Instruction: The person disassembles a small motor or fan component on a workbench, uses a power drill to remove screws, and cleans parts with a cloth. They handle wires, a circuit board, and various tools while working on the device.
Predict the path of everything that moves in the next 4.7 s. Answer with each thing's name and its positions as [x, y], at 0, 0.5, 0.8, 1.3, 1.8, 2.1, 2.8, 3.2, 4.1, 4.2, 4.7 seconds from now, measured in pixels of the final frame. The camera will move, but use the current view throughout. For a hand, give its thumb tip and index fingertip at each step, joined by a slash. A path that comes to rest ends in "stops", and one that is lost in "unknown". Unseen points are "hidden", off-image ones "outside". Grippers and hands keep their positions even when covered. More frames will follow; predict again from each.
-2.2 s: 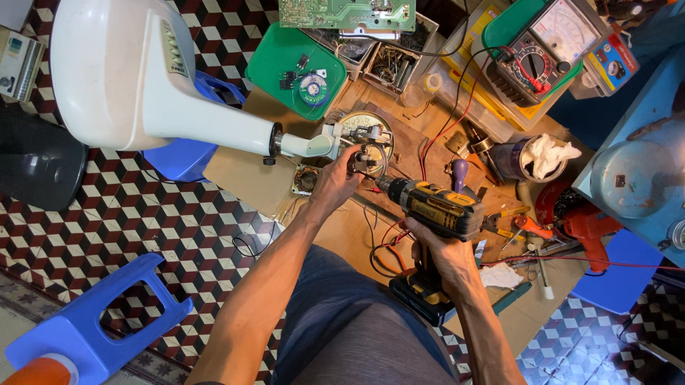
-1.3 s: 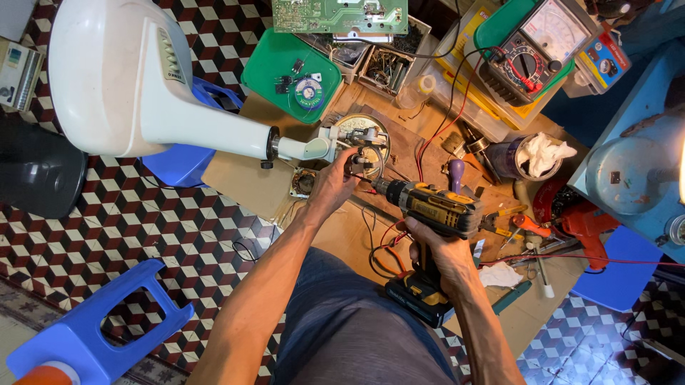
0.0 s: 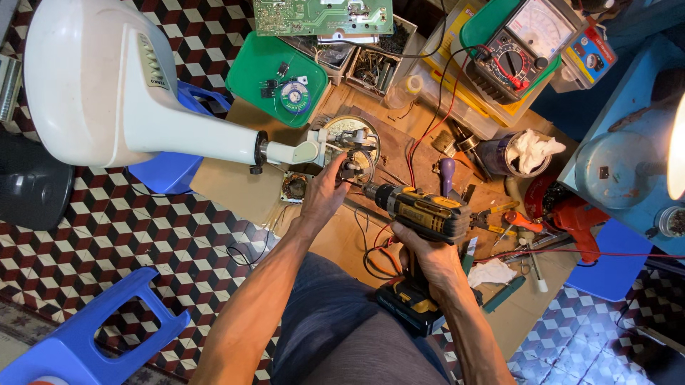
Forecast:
yellow and black cordless drill: [424, 225] [425, 220] [425, 219] [425, 220] [451, 233] [463, 232] [441, 229] [445, 226] [452, 221] stops
small black gearbox cover with white knob: [351, 169] [351, 169] [351, 169] [351, 169] [351, 169] [351, 169] [351, 169] [351, 169] [351, 169] [351, 169] [330, 158]
left hand: [345, 183]/[343, 152] [345, 181]/[342, 150] [345, 181]/[341, 149] [346, 181]/[342, 148] [348, 175]/[339, 147] [351, 170]/[339, 149] [349, 167]/[345, 155] [349, 164]/[344, 160] [343, 173]/[337, 151] [344, 175]/[337, 155] [342, 181]/[334, 162]
right hand: [395, 229]/[397, 235] [397, 224]/[399, 227] [398, 223]/[401, 226] [398, 223]/[401, 225] [430, 229]/[422, 230] [457, 228]/[443, 222] [438, 220]/[430, 215] [441, 228]/[439, 243] [383, 182]/[383, 175] [384, 178]/[384, 172] [345, 161]/[351, 171]

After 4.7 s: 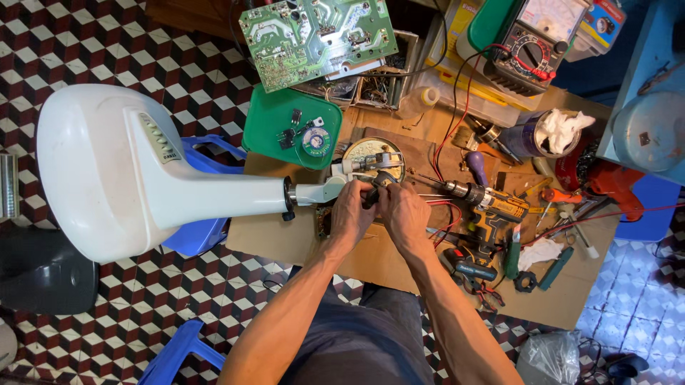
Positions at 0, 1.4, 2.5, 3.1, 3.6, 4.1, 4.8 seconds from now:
small black gearbox cover with white knob: [370, 196] [380, 193] [377, 190] [384, 190] [384, 190] [383, 189] [392, 194]
left hand: [379, 204]/[367, 189] [377, 200]/[370, 187] [373, 201]/[368, 182] [370, 200]/[372, 182] [370, 207]/[376, 181] stops
right hand: [379, 188]/[387, 194] [383, 194]/[387, 189] [419, 186]/[416, 184] [380, 197]/[387, 189] [384, 196]/[387, 191] [384, 195]/[387, 190] [390, 198]/[391, 192]

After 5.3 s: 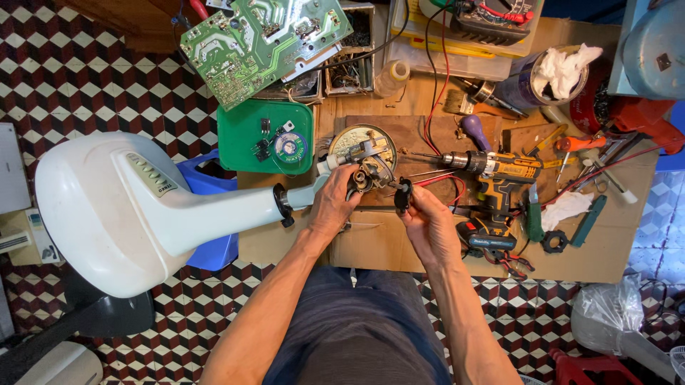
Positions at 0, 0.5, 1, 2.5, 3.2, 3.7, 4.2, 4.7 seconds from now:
small black gearbox cover with white knob: [402, 196] [421, 195] [428, 195] [438, 208] [444, 212] [501, 184] [588, 149] [587, 134]
left hand: [359, 194]/[354, 167] [363, 195]/[356, 162] [362, 198]/[354, 165] [362, 197]/[354, 165] [365, 202]/[354, 161] [498, 213]/[482, 165] [619, 164]/[614, 129] [586, 148]/[551, 123]
right hand: [418, 192]/[408, 189] [433, 194]/[428, 192] [441, 193]/[434, 195] [450, 204]/[437, 200] [457, 206]/[445, 205] [518, 185]/[503, 176] [590, 145]/[576, 135] [604, 138]/[606, 125]

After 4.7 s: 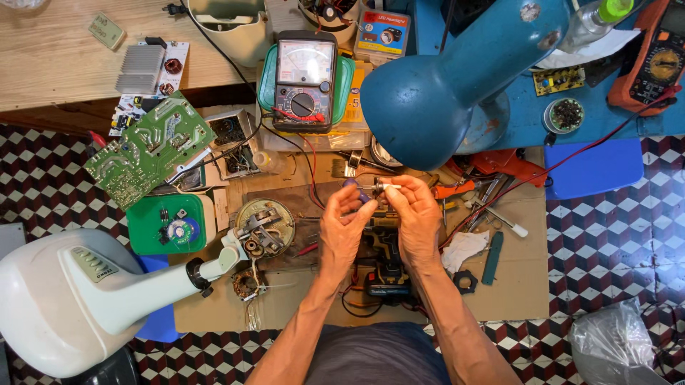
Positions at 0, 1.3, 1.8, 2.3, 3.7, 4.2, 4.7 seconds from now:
small black gearbox cover with white knob: [379, 189] [356, 197] [354, 193] [325, 214] [263, 283] stops
left hand: [373, 202]/[355, 184] [350, 202]/[357, 200] [347, 202]/[354, 201] [319, 221]/[319, 219] [256, 304]/[241, 258] [261, 301]/[244, 262] [259, 298]/[245, 261]
right hand: [392, 190]/[394, 179] [399, 204]/[401, 195] [388, 204]/[390, 195] [332, 219]/[334, 209] [288, 278]/[277, 270] [295, 272]/[286, 266] [288, 273]/[279, 266]

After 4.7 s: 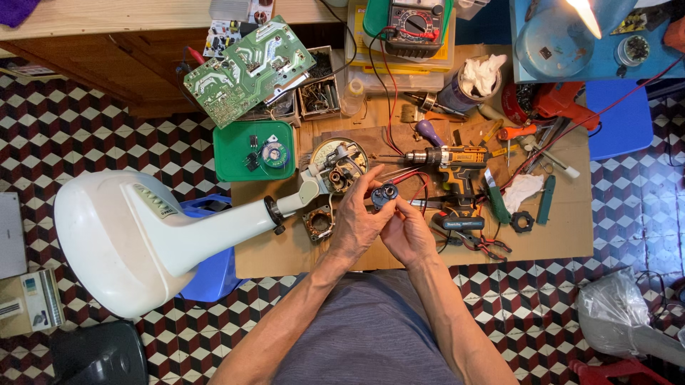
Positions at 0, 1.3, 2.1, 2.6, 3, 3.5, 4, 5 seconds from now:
small black gearbox cover with white knob: [384, 196] [389, 198] [400, 201] [400, 202] [399, 202] [394, 197] [390, 197] [398, 200]
left hand: [393, 202]/[380, 165] [395, 205]/[380, 180] [409, 217]/[390, 176] [408, 218]/[390, 178] [409, 218]/[389, 178] [401, 209]/[385, 179] [396, 209]/[376, 177] [408, 216]/[385, 175]
right hand: [397, 194]/[385, 190] [406, 199]/[401, 200] [414, 200]/[406, 197] [411, 201]/[402, 197] [410, 201]/[400, 199] [410, 199]/[401, 195] [406, 197]/[398, 191] [412, 196]/[404, 196]

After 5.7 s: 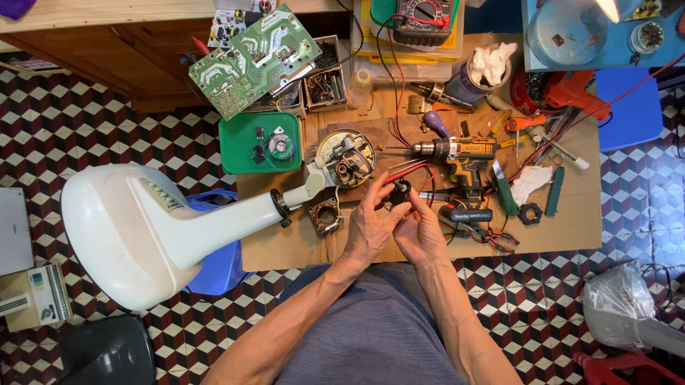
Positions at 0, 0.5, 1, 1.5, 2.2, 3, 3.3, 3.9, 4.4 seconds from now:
small black gearbox cover with white knob: [399, 192] [404, 197] [416, 213] [400, 193] [376, 177] [395, 176] [395, 174] [398, 171] [405, 170]
metal fan motor gearbox housing: [349, 165] [349, 165] [347, 166] [347, 161] [345, 167] [355, 156] [360, 152] [372, 145] [374, 147]
left hand: [408, 206]/[387, 172] [366, 216]/[346, 189] [352, 191]/[332, 164] [349, 188]/[336, 166] [355, 191]/[347, 162] [361, 183]/[350, 160] [358, 184]/[351, 160] [358, 189]/[346, 158] [363, 186]/[356, 161]
right hand: [415, 192]/[408, 189] [420, 194]/[414, 196] [432, 211]/[427, 211] [415, 190]/[412, 190] [390, 172]/[385, 172] [409, 172]/[405, 172] [407, 170]/[402, 171] [411, 167]/[405, 169] [416, 163]/[404, 164]

